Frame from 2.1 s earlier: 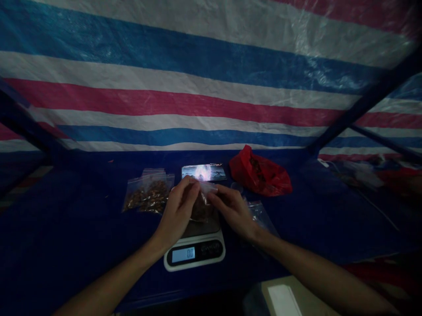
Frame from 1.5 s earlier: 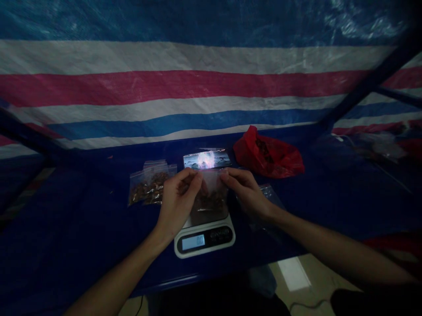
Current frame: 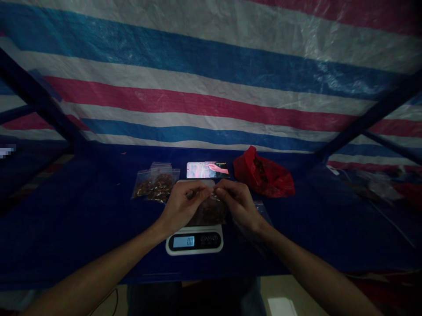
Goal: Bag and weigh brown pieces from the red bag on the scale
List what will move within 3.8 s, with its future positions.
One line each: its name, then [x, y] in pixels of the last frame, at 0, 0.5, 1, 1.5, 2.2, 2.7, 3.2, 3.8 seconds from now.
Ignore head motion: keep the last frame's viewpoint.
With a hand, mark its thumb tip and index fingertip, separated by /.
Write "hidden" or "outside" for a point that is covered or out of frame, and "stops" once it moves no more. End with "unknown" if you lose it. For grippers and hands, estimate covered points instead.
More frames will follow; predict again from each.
clear zip bag of brown pieces: [211, 207] [208, 208] [157, 177] [156, 183] stops
left hand: [213, 188]/[210, 199] [209, 188]/[208, 199] [162, 154]/[157, 163] [154, 160]/[152, 168] [142, 155]/[142, 155] [144, 155]/[146, 157] unknown
right hand: [214, 188]/[216, 201] [216, 191]/[213, 201] [273, 148]/[277, 148] [262, 165]/[260, 168] [264, 162]/[264, 164] [263, 167]/[255, 167] [257, 171]/[250, 170] [262, 169]/[256, 162]

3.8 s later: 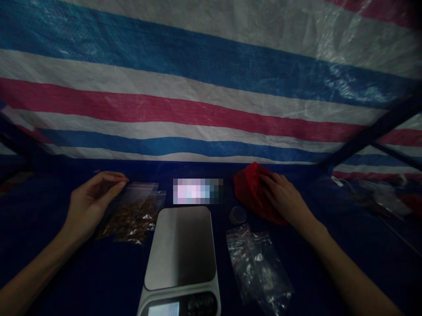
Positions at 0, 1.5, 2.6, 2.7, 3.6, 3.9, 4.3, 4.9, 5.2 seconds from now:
left hand: [126, 185]/[122, 183] [127, 184]/[123, 181] [129, 187]/[126, 183] [128, 187]/[126, 183] [128, 186]/[127, 184] [127, 187]/[126, 185] [125, 186]/[129, 190] stops
right hand: [264, 187]/[257, 177] [282, 178]/[273, 175] [241, 213]/[236, 213] [242, 211]/[238, 212] [279, 190]/[271, 190] [270, 186]/[260, 184] [265, 190]/[260, 183] [269, 183]/[260, 183] [272, 181]/[263, 179]

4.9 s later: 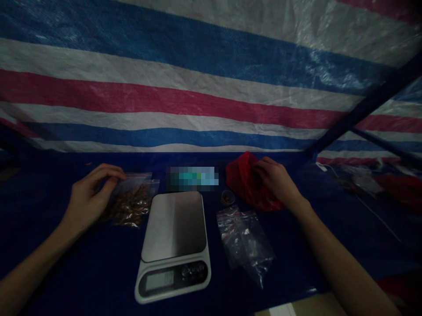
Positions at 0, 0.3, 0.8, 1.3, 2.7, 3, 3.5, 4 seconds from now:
right hand: [257, 168]/[249, 169] [259, 165]/[252, 165] [230, 193]/[223, 192] [225, 198]/[219, 196] [262, 177]/[253, 174] [264, 179]/[249, 173] [246, 180]/[237, 173] [249, 178]/[241, 179]

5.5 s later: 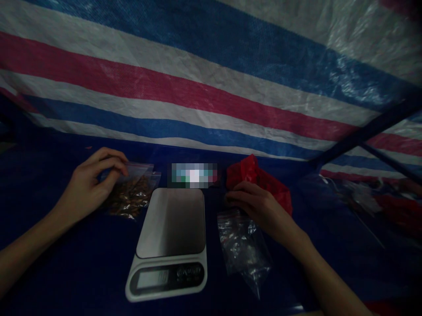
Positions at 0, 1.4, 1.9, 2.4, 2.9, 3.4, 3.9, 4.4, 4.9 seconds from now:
right hand: [233, 202]/[224, 201] [240, 194]/[228, 192] [259, 187]/[251, 186] [255, 186]/[248, 185] [259, 181]/[249, 183] [267, 175]/[261, 175] [244, 192]/[243, 191] [227, 202]/[224, 201] [278, 180]/[267, 179]

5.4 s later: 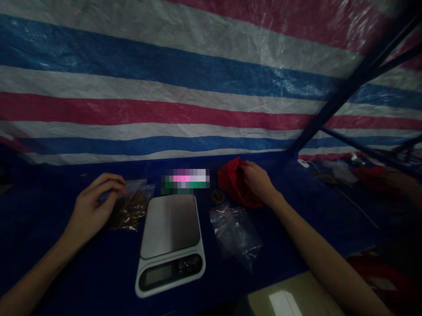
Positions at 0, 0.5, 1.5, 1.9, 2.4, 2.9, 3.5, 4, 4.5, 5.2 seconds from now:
right hand: [247, 172]/[236, 169] [237, 171]/[227, 170] [243, 165]/[237, 163] [243, 167]/[241, 164] [218, 193]/[210, 192] [218, 195]/[209, 193] [243, 171]/[236, 172] [235, 206]/[229, 205] [233, 203]/[231, 204] [227, 192]/[222, 194]

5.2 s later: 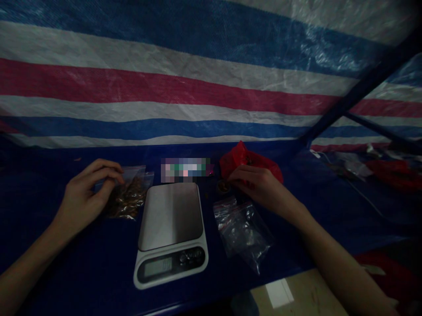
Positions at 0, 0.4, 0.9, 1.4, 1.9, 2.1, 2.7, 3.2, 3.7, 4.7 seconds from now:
left hand: [116, 177]/[122, 184] [116, 177]/[122, 184] [116, 176]/[122, 184] [116, 176]/[122, 184] [117, 178]/[123, 186] [110, 175]/[116, 182] [99, 171]/[105, 177] [101, 175]/[107, 178] [106, 176]/[112, 183] [123, 189]/[139, 189]
right hand: [233, 183]/[227, 185] [241, 199]/[241, 203] [240, 191]/[239, 194] [230, 187]/[224, 188] [210, 199]/[205, 197] [211, 198]/[210, 197] [224, 185]/[225, 184] [232, 182]/[219, 185] [253, 188]/[253, 200] [243, 214]/[241, 206]

